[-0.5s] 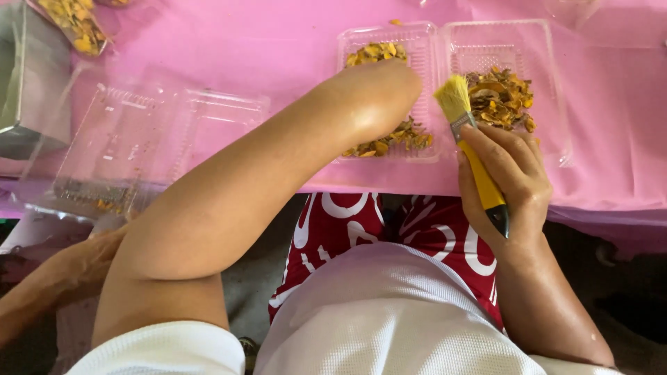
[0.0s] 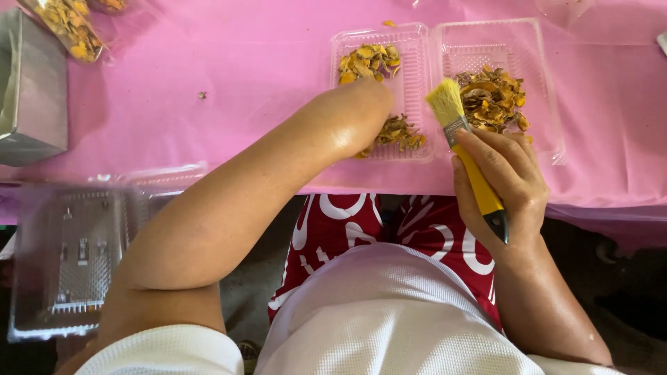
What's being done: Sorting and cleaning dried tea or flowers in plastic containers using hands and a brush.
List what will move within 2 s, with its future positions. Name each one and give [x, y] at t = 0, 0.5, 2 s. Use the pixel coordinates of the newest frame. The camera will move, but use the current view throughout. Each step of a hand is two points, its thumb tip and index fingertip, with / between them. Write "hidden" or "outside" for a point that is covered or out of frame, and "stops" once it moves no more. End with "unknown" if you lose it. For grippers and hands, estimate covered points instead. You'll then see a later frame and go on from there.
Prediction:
yellow paintbrush: [470, 159] [467, 166] [439, 175]
left hand: [353, 128]/[364, 145] [334, 117]/[389, 87] [379, 113]/[401, 74]
right hand: [458, 156]/[457, 139] [456, 164]/[455, 145] [426, 175]/[415, 161]

